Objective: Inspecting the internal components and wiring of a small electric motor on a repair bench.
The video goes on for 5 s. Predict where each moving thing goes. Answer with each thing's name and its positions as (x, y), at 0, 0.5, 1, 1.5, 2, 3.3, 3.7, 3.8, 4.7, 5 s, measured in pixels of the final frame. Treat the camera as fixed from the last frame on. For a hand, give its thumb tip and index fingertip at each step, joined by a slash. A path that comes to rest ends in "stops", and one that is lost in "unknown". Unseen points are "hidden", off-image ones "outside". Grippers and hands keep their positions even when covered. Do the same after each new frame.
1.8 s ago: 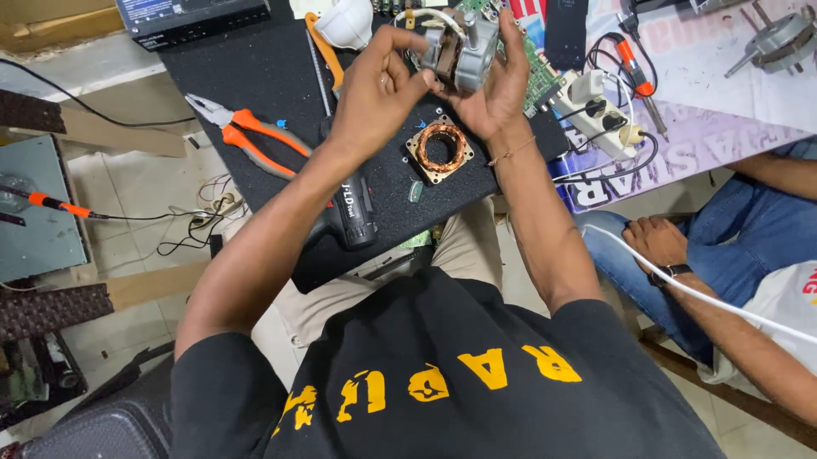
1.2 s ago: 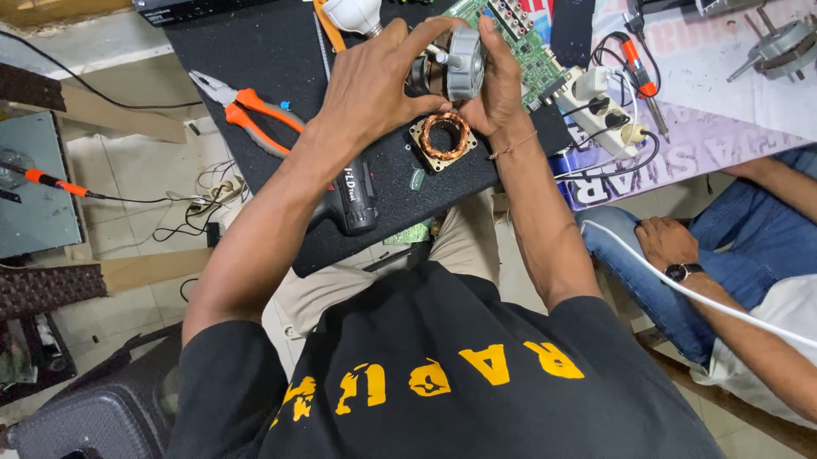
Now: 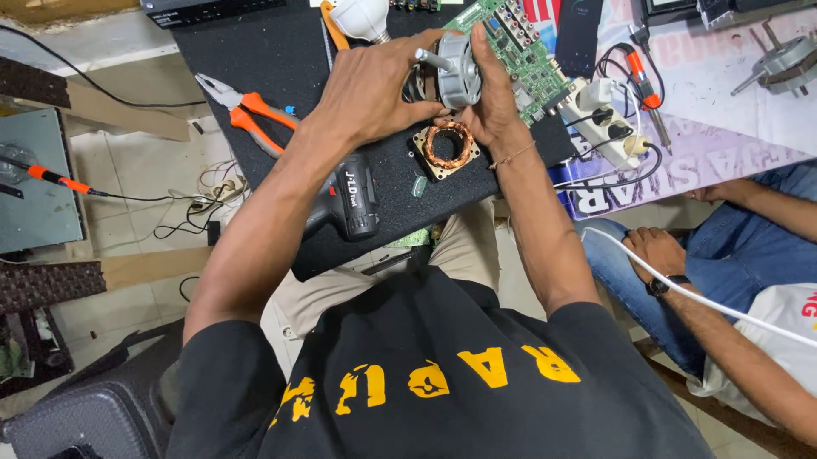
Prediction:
motor body with copper-wound stator: (425, 82) (420, 79) (431, 71) (449, 73) (441, 77) (443, 81) (443, 75) (443, 73) (440, 58) (439, 60)
gray metal motor end cover: (458, 70) (453, 63) (445, 29) (459, 29) (458, 44) (461, 50) (462, 42) (461, 40) (420, 24) (420, 24)
left hand: (445, 107)/(448, 29) (437, 103)/(377, 91) (439, 65)/(382, 65) (441, 93)/(370, 75) (434, 98)/(429, 37) (431, 104)/(433, 42) (434, 85)/(374, 77) (432, 85)/(374, 77) (430, 79)/(423, 33) (429, 79)/(422, 37)
right hand: (477, 29)/(441, 44) (477, 28)/(420, 31) (465, 68)/(436, 35) (492, 62)/(432, 41) (468, 92)/(432, 53) (488, 87)/(432, 72) (448, 93)/(435, 51) (461, 96)/(429, 57) (476, 83)/(425, 72) (469, 70)/(429, 63)

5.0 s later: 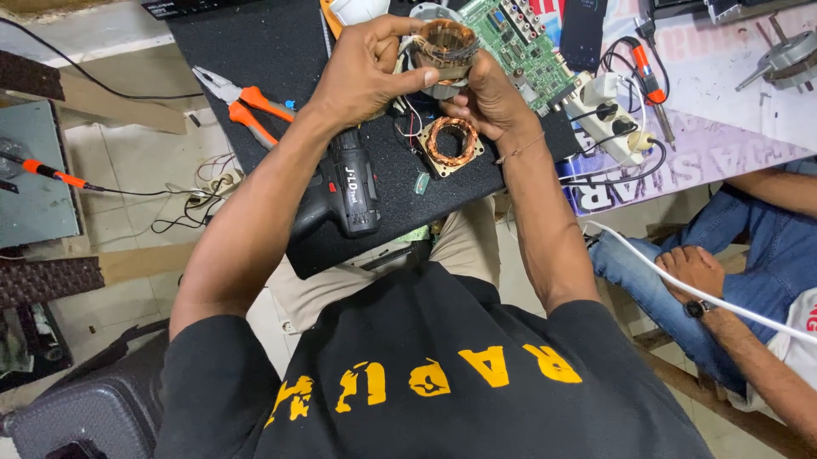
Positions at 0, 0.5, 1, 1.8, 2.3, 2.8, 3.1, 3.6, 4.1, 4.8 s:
motor body with copper-wound stator: (446, 54) (457, 53) (463, 54) (458, 58) (460, 57) (460, 58) (461, 56) (470, 69) (467, 70) (470, 61)
left hand: (436, 73)/(428, 30) (440, 54)/(440, 30) (437, 47)/(441, 41) (447, 73)/(429, 43) (442, 66)/(431, 43) (456, 91)/(452, 37) (461, 93)/(444, 20) (450, 101)/(458, 35) (461, 100)/(458, 33) (463, 98)/(453, 24)
right hand: (477, 64)/(435, 55) (487, 54)/(437, 57) (497, 42)/(440, 39) (505, 57)/(433, 63) (511, 46)/(433, 47) (514, 48)/(437, 47) (506, 47)/(442, 21) (473, 81)/(470, 45) (473, 79)/(468, 36) (479, 57)/(461, 34)

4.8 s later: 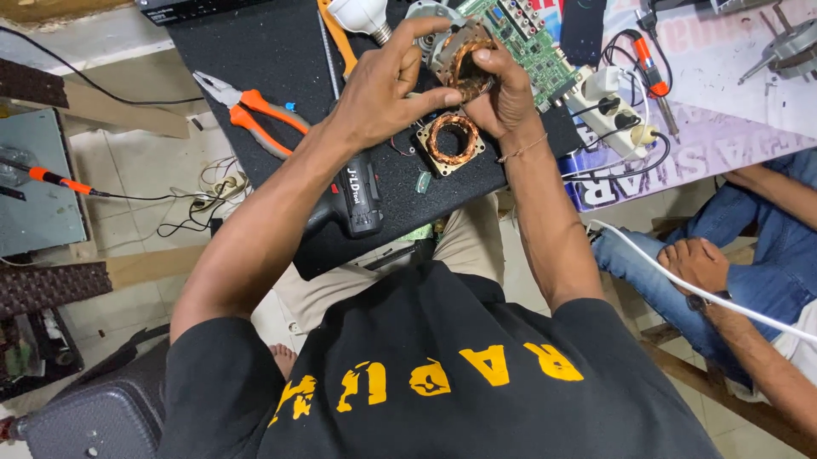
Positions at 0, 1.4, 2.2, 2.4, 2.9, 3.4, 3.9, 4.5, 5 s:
motor body with copper-wound stator: (466, 60) (467, 56) (462, 54) (463, 54) (476, 44) (495, 36) (492, 35) (478, 40) (469, 50)
left hand: (460, 97)/(447, 23) (458, 90)/(442, 41) (454, 91)/(434, 40) (449, 76)/(436, 43) (412, 34)/(410, 50) (426, 65)/(412, 81) (419, 85)/(412, 89) (410, 58)/(413, 63) (443, 82)/(439, 50)
right hand: (475, 56)/(457, 33) (479, 46)/(454, 31) (475, 46)/(454, 30) (475, 48)/(456, 34) (493, 39)/(456, 23) (524, 25)/(485, 3) (515, 27)/(487, 8) (496, 33)/(467, 15) (482, 43)/(461, 28)

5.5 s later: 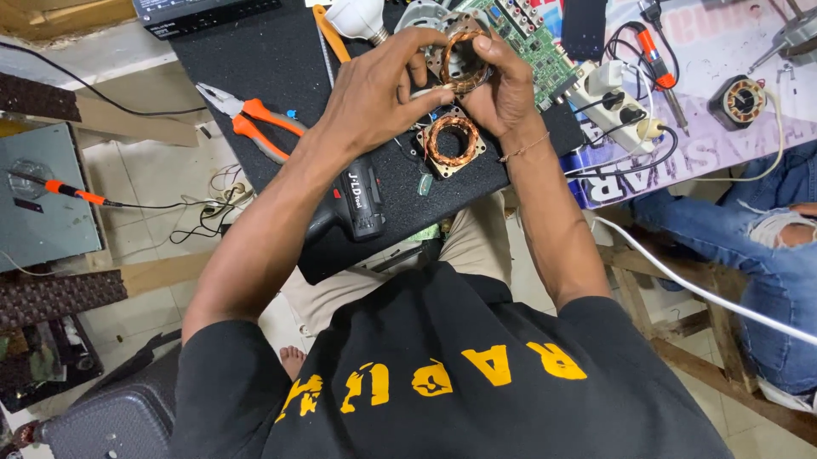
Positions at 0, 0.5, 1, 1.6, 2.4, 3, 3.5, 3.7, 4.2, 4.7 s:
left hand: (450, 92)/(445, 41) (451, 89)/(447, 44) (450, 82)/(442, 37) (450, 85)/(442, 48) (451, 87)/(445, 40) (450, 87)/(445, 37) (449, 89)/(441, 39) (451, 83)/(443, 34) (451, 82)/(447, 71) (450, 79)/(448, 72)

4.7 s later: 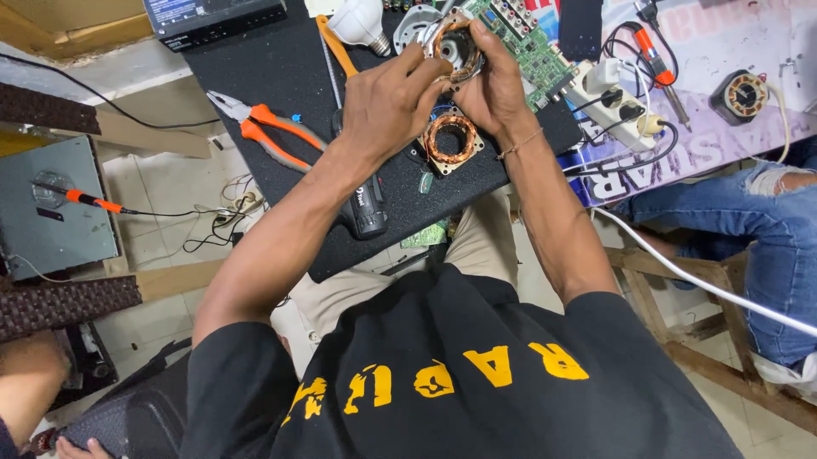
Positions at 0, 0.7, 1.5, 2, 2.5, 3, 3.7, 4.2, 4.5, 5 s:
left hand: (444, 76)/(442, 69) (444, 83)/(441, 69) (441, 77)/(443, 61) (441, 76)/(444, 61) (451, 106)/(450, 75) (444, 88)/(441, 76) (447, 98)/(444, 81) stops
right hand: (473, 28)/(449, 26) (474, 26)/(444, 28) (504, 21)/(436, 20) (501, 21)/(436, 19) (500, 22)/(440, 23) (497, 21)/(437, 23) (496, 19)/(436, 27) (485, 22)/(432, 27) (485, 23)/(431, 30) (489, 26)/(438, 29)

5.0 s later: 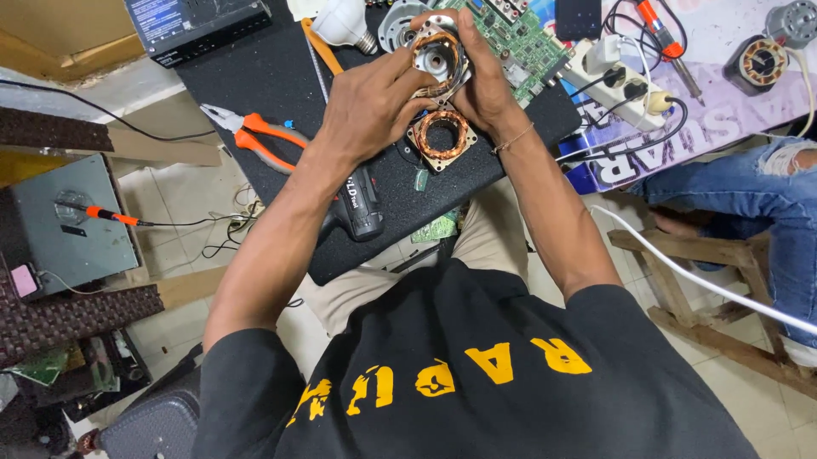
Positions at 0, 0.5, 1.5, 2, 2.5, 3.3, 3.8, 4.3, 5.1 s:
right hand: (466, 19)/(415, 25) (459, 20)/(413, 22) (447, 33)/(411, 22) stops

